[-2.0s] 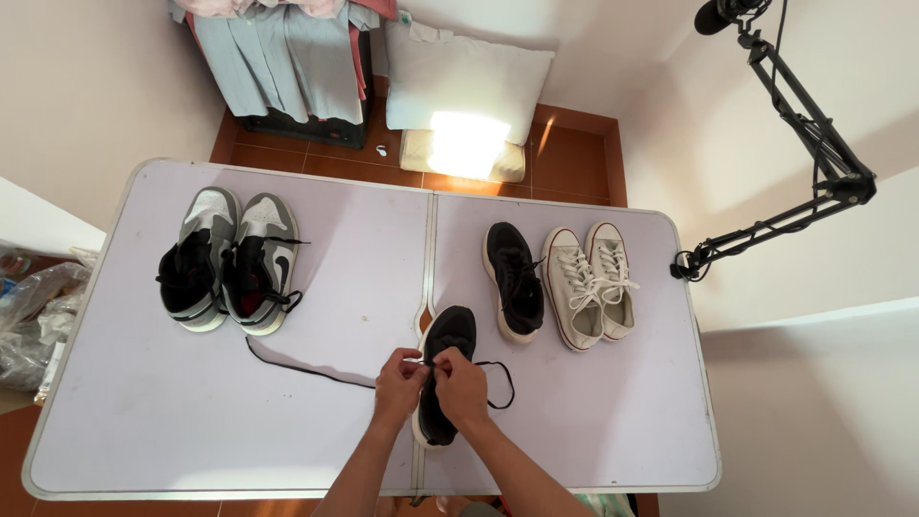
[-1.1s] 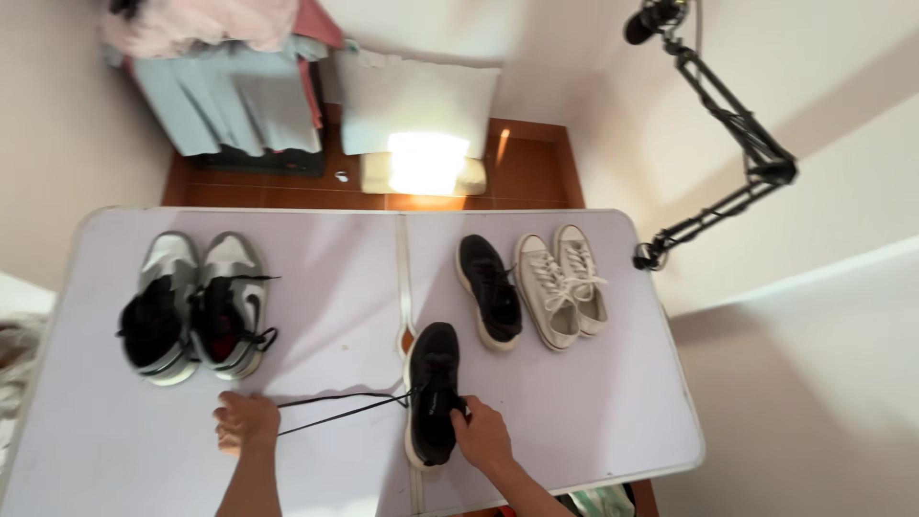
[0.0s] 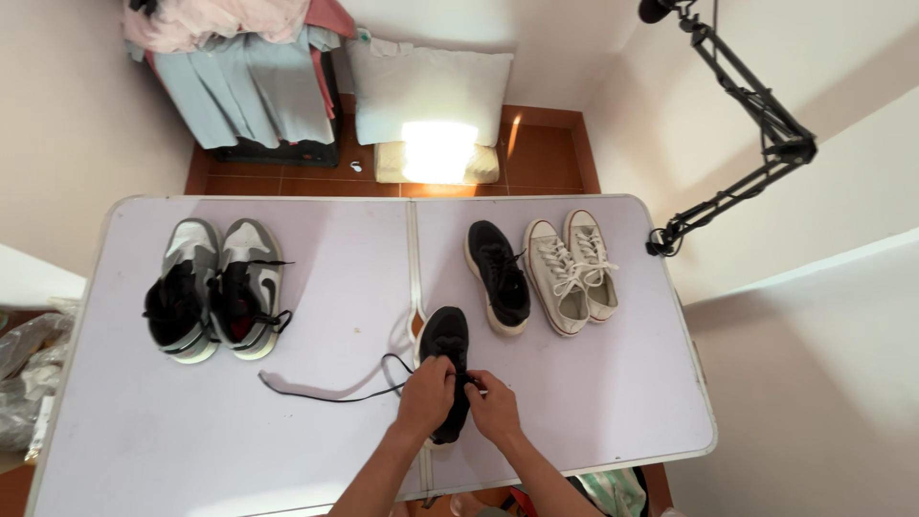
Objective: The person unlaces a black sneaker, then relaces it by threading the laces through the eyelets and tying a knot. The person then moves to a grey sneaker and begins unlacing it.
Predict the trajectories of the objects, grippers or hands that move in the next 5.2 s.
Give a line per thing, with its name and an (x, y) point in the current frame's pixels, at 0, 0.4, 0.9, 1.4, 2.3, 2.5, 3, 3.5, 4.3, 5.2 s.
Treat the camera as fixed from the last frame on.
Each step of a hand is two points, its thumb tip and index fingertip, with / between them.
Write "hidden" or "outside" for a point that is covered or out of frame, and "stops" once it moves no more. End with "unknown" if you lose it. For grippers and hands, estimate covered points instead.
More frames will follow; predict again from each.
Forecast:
thin black shoelace: (385, 383) (387, 382) (387, 383) (448, 370) (454, 371) (450, 367) (445, 376) (440, 380) (429, 378) (426, 383)
left hand: (452, 371)/(452, 371) (462, 376)/(459, 381) (460, 374)/(459, 378) (448, 390)/(427, 357) (442, 403)/(428, 376) (438, 396)/(434, 372) (456, 401)/(460, 389) (443, 394)/(426, 376) (424, 381)/(421, 376) (418, 383)/(423, 384)
right hand: (468, 382)/(469, 370) (472, 381)/(465, 374) (474, 382)/(464, 373) (507, 364)/(502, 362) (501, 348)/(498, 346) (479, 357)/(477, 349) (467, 377)/(469, 367) (475, 367)/(470, 366) (447, 365)/(447, 362) (431, 382)/(431, 379)

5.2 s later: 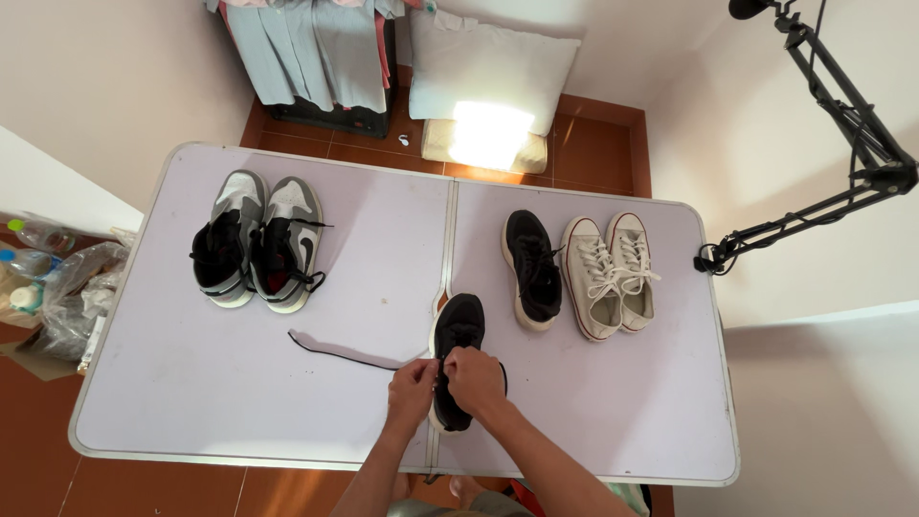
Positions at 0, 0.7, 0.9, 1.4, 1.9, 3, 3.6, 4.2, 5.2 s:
thin black shoelace: (442, 366) (386, 374) (376, 380) (367, 379) (388, 371) (394, 377) (494, 376) (452, 382) (507, 388)
left hand: (435, 364)/(439, 367) (296, 395)/(284, 396) (276, 409)/(270, 411) (293, 338)/(282, 343) (454, 363)/(452, 366) (463, 368)/(462, 374) (441, 398)/(416, 362) (445, 397)/(433, 370) (523, 357)/(525, 340)
right hand: (447, 366)/(448, 363) (471, 408)/(479, 407) (472, 405)/(477, 405) (487, 416)/(490, 419) (469, 370)/(476, 365) (479, 369)/(473, 369) (637, 392)/(629, 391) (460, 400)/(474, 367) (494, 383)/(493, 380)

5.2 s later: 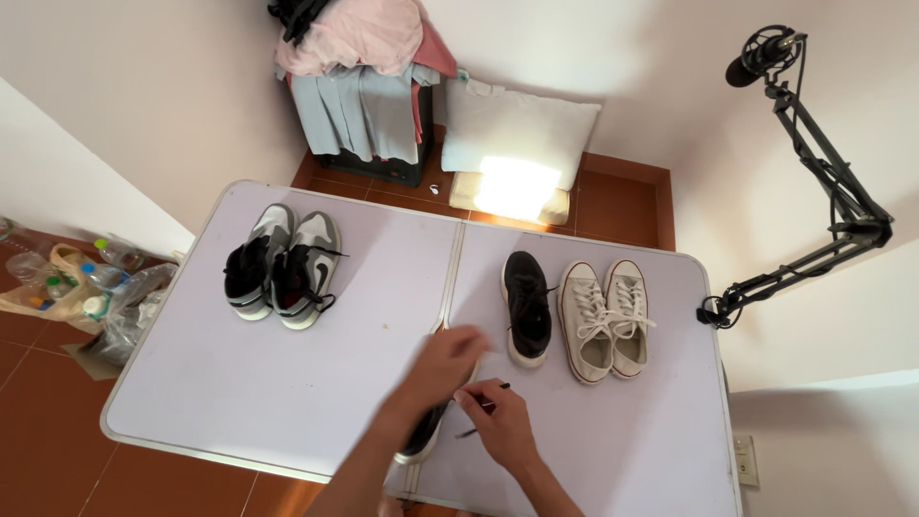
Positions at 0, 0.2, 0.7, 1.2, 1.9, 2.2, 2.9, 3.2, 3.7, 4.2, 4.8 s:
thin black shoelace: (471, 402) (464, 399) (452, 409) (436, 401) (421, 394) (418, 392) (427, 377) (424, 375) (424, 374) (419, 383) (474, 292)
left hand: (482, 370)/(488, 356) (445, 401)/(444, 398) (436, 399)/(444, 375) (376, 378)/(377, 380) (398, 392)/(399, 382) (406, 386)/(395, 393) (422, 367)/(424, 359) (418, 374)/(441, 333) (418, 369)/(433, 347) (407, 376)/(416, 372) (397, 397)/(401, 366)
right hand: (463, 399)/(464, 397) (473, 384)/(470, 389) (442, 389)/(449, 404) (504, 415)/(496, 412) (435, 419)/(442, 422) (433, 410)/(432, 417) (431, 380)/(439, 372) (422, 381)/(426, 376) (429, 381)/(429, 383) (431, 381)/(426, 385) (458, 396)/(477, 402)

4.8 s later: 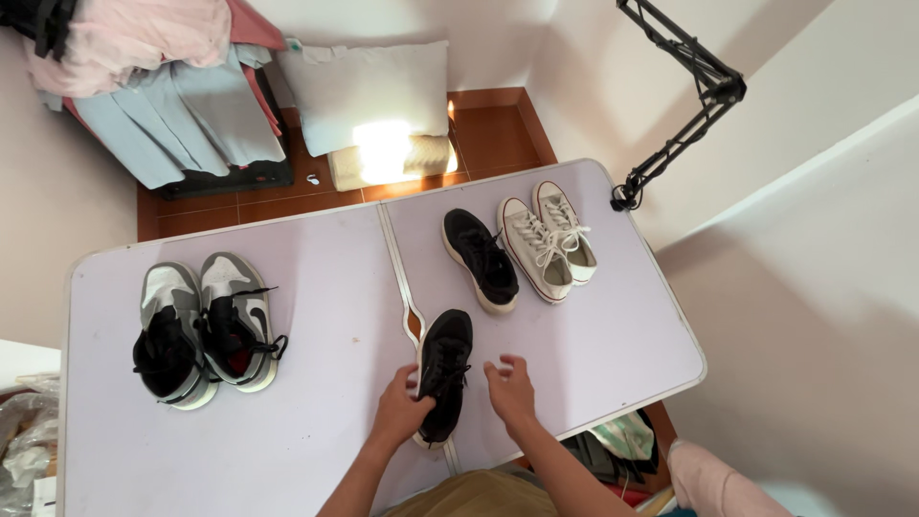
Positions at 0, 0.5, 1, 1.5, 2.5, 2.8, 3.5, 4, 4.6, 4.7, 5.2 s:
black sneaker: (442, 376) (453, 371) (462, 290) (468, 272) (451, 267) stops
grey and white sneaker: (238, 322) (238, 322) (238, 322) (238, 322) (340, 368) (342, 381) stops
grey and white sneaker: (172, 335) (172, 335) (172, 335) (172, 335) (263, 383) (272, 397) (270, 406) (270, 406) (275, 401) (249, 397) (226, 403)
flat black shoelace: hidden hidden hidden hidden (385, 394) (388, 418) (399, 416) (392, 423) (519, 393) (530, 384) (414, 415)
left hand: (427, 399)/(414, 368) (451, 412)/(436, 406) (459, 345)/(452, 339) (335, 429)/(318, 419) (371, 443)/(345, 401) (369, 461)/(344, 415) (289, 389)/(309, 390) (377, 404)/(374, 410) (266, 402)/(263, 393) (246, 397)/(245, 389) (335, 374)/(336, 370)
right hand: (484, 370)/(498, 366) (469, 413)/(474, 426) (487, 319)/(484, 325) (490, 300)/(489, 303) (376, 406)/(396, 368) (377, 405)/(390, 404) (446, 420)/(446, 416) (385, 394)/(384, 393) (650, 282)/(644, 267) (611, 296)/(606, 281) (386, 352)/(390, 351)

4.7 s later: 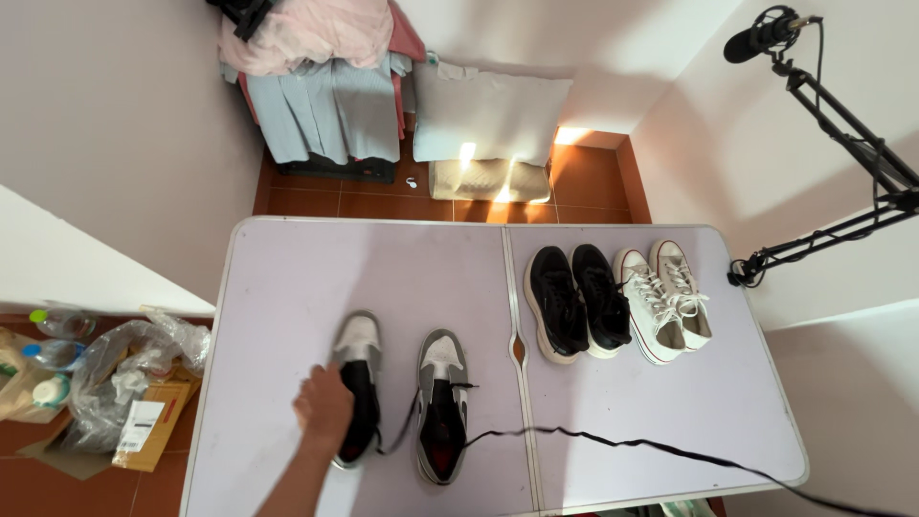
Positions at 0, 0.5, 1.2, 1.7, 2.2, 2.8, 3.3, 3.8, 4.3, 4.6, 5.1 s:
flat black shoelace: (639, 442) (495, 442) (507, 437) (515, 431) (501, 450) (490, 460) (483, 447) (488, 445) (401, 357) (351, 373) (392, 381)
left hand: (337, 384)/(336, 376) (429, 383)/(429, 380) (444, 376)/(445, 367) (444, 373)/(446, 366) (438, 374)/(436, 372) (432, 385)/(419, 365) (413, 372)/(414, 361) (414, 365)/(413, 365) (290, 318)/(284, 319) (67, 344)/(66, 342) (431, 387)/(408, 385)
right hand: (748, 374)/(743, 358) (478, 373)/(480, 372) (459, 365)/(462, 370) (454, 363)/(459, 364) (442, 373)/(462, 364) (440, 367)/(440, 365) (431, 364)/(433, 367) (427, 367)/(426, 368) (458, 380)/(464, 356) (461, 377)/(470, 358) (461, 367)/(473, 380)

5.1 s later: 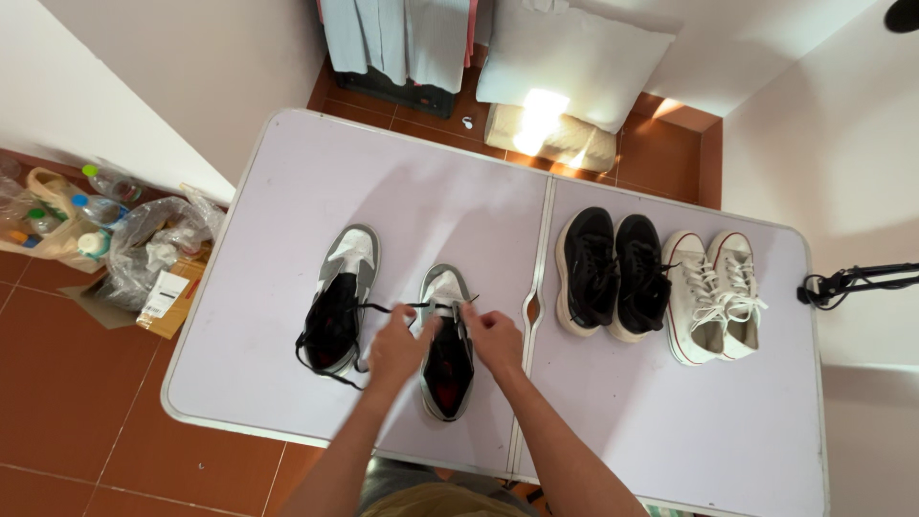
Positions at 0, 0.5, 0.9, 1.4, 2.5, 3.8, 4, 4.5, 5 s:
grey and white sneaker: (447, 343) (449, 337) (454, 348) (502, 356) (445, 355) (435, 354) (449, 369) stops
flat black shoelace: (395, 307) (457, 297) (487, 302) (496, 315) (489, 321) (413, 303) (409, 307) (514, 260) (504, 241)
left hand: (431, 322)/(408, 315) (431, 340)/(420, 327) (374, 194)/(385, 185) (421, 182)/(431, 180) (425, 344)/(411, 332) (376, 278)/(363, 282) (392, 265)/(372, 258) outside outside
right hand: (468, 310)/(478, 328) (614, 227)/(608, 238) (708, 187)/(680, 169) (809, 133)/(791, 99) (566, 321)/(567, 332) (447, 367)/(463, 354) (444, 363)/(466, 346) (637, 58)/(619, 45) (628, 2)/outside

